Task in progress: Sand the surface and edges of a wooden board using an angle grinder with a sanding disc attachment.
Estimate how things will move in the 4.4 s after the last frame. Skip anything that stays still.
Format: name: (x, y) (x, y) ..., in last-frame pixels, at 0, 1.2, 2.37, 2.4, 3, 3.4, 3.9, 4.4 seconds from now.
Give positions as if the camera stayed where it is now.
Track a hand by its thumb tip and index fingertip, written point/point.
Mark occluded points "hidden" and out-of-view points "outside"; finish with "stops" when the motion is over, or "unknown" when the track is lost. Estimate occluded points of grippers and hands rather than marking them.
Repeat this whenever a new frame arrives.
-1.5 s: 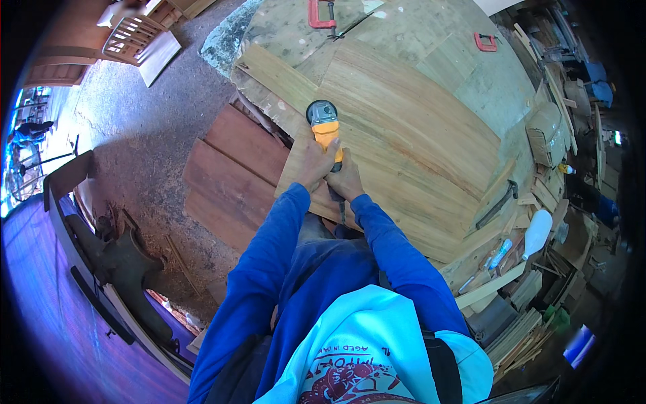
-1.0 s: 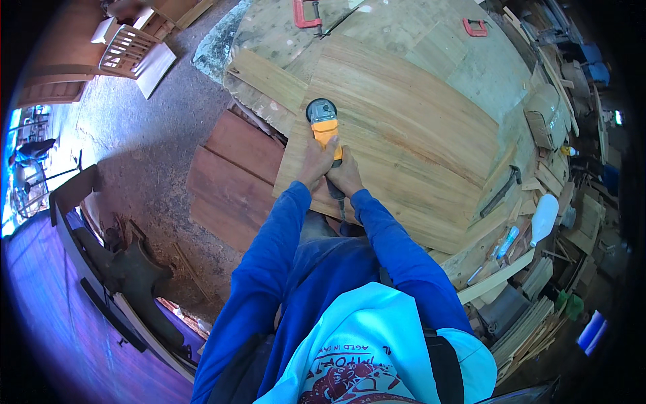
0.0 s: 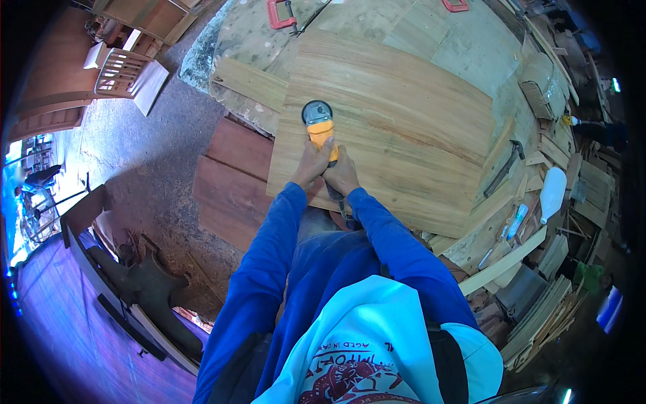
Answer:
yellow angle grinder with sanding disc: (321, 133) (300, 134) (311, 119) (309, 118) (302, 131) (325, 134) (360, 143) (379, 149)
left hand: (330, 137)/(322, 142) (311, 137)/(305, 140) (317, 124)/(315, 125) (315, 123)/(313, 124) (308, 135)/(309, 135) (332, 139)/(328, 138) (368, 149)/(361, 149) (386, 157)/(374, 158)
right hand: (317, 165)/(333, 153) (303, 164)/(318, 148) (310, 149)/(327, 139) (308, 149)/(325, 138) (306, 162)/(320, 148) (323, 166)/(339, 154) (353, 173)/(367, 165) (367, 179)/(381, 170)

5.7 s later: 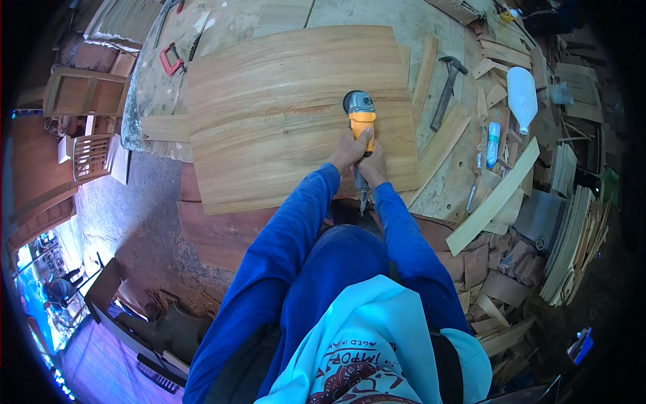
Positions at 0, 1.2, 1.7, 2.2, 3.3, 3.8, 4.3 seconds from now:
yellow angle grinder with sanding disc: (362, 123) (285, 130) (294, 129) (340, 124) (401, 121) (377, 116) (326, 126)
left hand: (370, 129)/(360, 134) (291, 134)/(294, 138) (298, 134)/(299, 142) (346, 130)/(342, 137) (410, 131)/(396, 133) (392, 128)/(380, 134) (340, 133)/(329, 139)
right hand: (352, 156)/(364, 148) (289, 158)/(303, 144) (294, 159)/(311, 143) (333, 156)/(350, 145) (384, 146)/(398, 142) (366, 147)/(381, 142) (327, 158)/(340, 148)

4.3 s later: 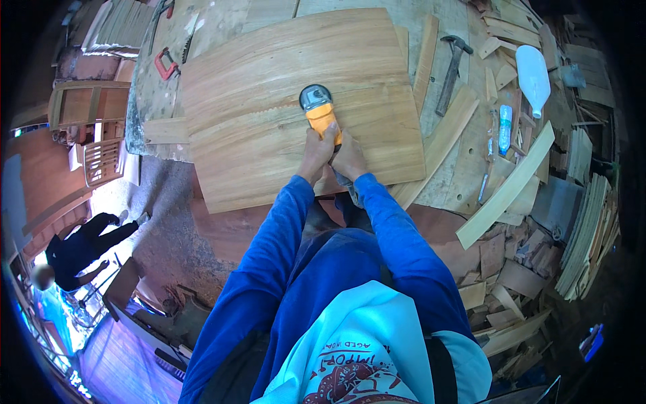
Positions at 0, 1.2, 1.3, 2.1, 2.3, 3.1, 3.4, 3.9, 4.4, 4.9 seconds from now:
yellow angle grinder with sanding disc: (322, 117) (406, 106) (406, 108) (395, 107) (402, 101) (329, 115) (296, 122) (294, 122) (350, 102) (403, 99)
left hand: (336, 124)/(327, 131) (418, 118)/(406, 122) (414, 119)/(402, 124) (403, 117)/(395, 126) (414, 112)/(402, 118) (342, 121)/(331, 128) (309, 127)/(305, 134) (306, 128)/(304, 133) (361, 109)/(357, 116) (414, 110)/(393, 111)
right hand: (324, 151)/(339, 139) (387, 135)/(400, 132) (386, 137)/(399, 134) (378, 136)/(395, 133) (386, 130)/(401, 128) (331, 150)/(344, 136) (305, 154)/(315, 139) (299, 151)/(312, 138) (344, 136)/(360, 126) (385, 128)/(398, 126)

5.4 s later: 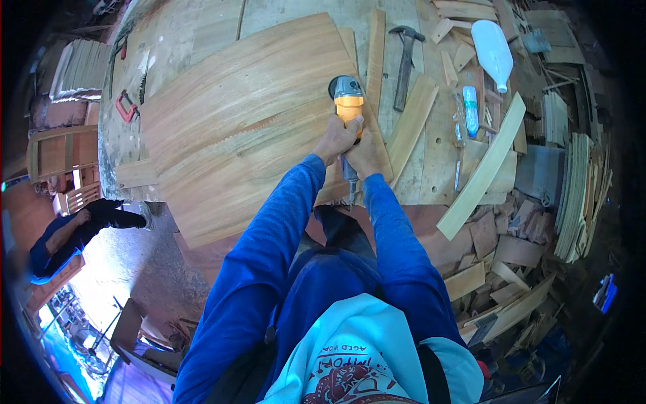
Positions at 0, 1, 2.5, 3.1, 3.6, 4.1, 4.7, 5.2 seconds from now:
yellow angle grinder with sanding disc: (349, 108) (247, 130) (256, 143) (208, 167) (264, 146) (247, 156) (204, 167) (178, 178)
left hand: (364, 118)/(349, 122) (257, 133)/(262, 139) (264, 146)/(261, 151) (215, 168)/(220, 168) (272, 151)/(267, 155) (256, 160)/(251, 164) (208, 169)/(211, 173) (183, 178)/(185, 179)
right hand: (339, 141)/(355, 134) (260, 160)/(267, 145) (264, 174)/(273, 158) (222, 193)/(230, 175) (266, 177)/(277, 161) (253, 186)/(264, 170) (213, 194)/(223, 177) (194, 197)/(201, 180)

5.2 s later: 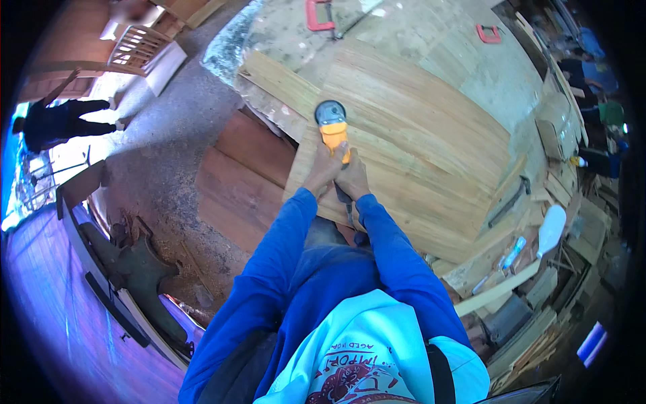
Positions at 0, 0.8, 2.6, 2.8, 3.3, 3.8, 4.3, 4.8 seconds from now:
yellow angle grinder with sanding disc: (334, 134) (336, 146) (371, 155) (388, 168) (419, 179) (447, 192) (418, 174) (431, 165)
left hand: (349, 145)/(337, 141) (347, 153)/(332, 143) (379, 164)/(370, 160) (396, 179)/(383, 175) (425, 193)/(415, 187) (453, 203)/(439, 192) (430, 185)/(423, 184) (440, 178)/(430, 177)
right hand: (334, 164)/(347, 155) (337, 172)/(348, 161) (364, 184)/(377, 177) (378, 196)/(390, 190) (409, 205)/(418, 200) (439, 209)/(439, 205) (409, 197)/(417, 190) (421, 190)/(429, 184)

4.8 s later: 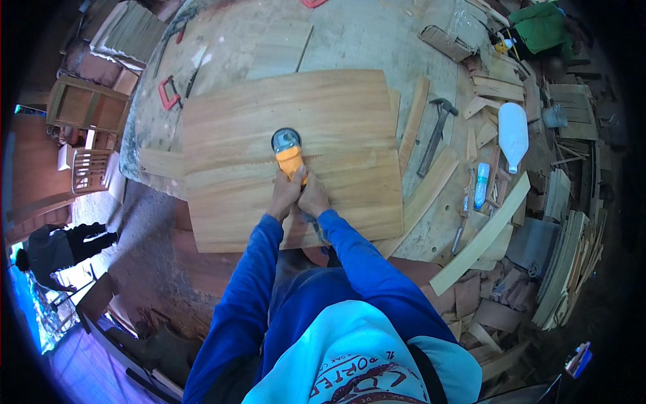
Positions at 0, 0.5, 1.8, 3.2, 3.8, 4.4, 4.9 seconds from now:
yellow angle grinder with sanding disc: (290, 160) (337, 161) (320, 174) (442, 212) (438, 211) (434, 209) (440, 214)
left hand: (301, 166)/(299, 170) (348, 172)/(333, 175) (331, 183)/(324, 188) (379, 170)/(387, 151) (356, 172)/(365, 153) (366, 175)/(373, 157) (368, 173)/(380, 156)
right hand: (293, 188)/(304, 176) (329, 190)/(343, 181) (316, 203)/(327, 191) (421, 220)/(431, 217) (417, 218)/(423, 217) (414, 217)/(419, 216) (419, 221)/(424, 221)

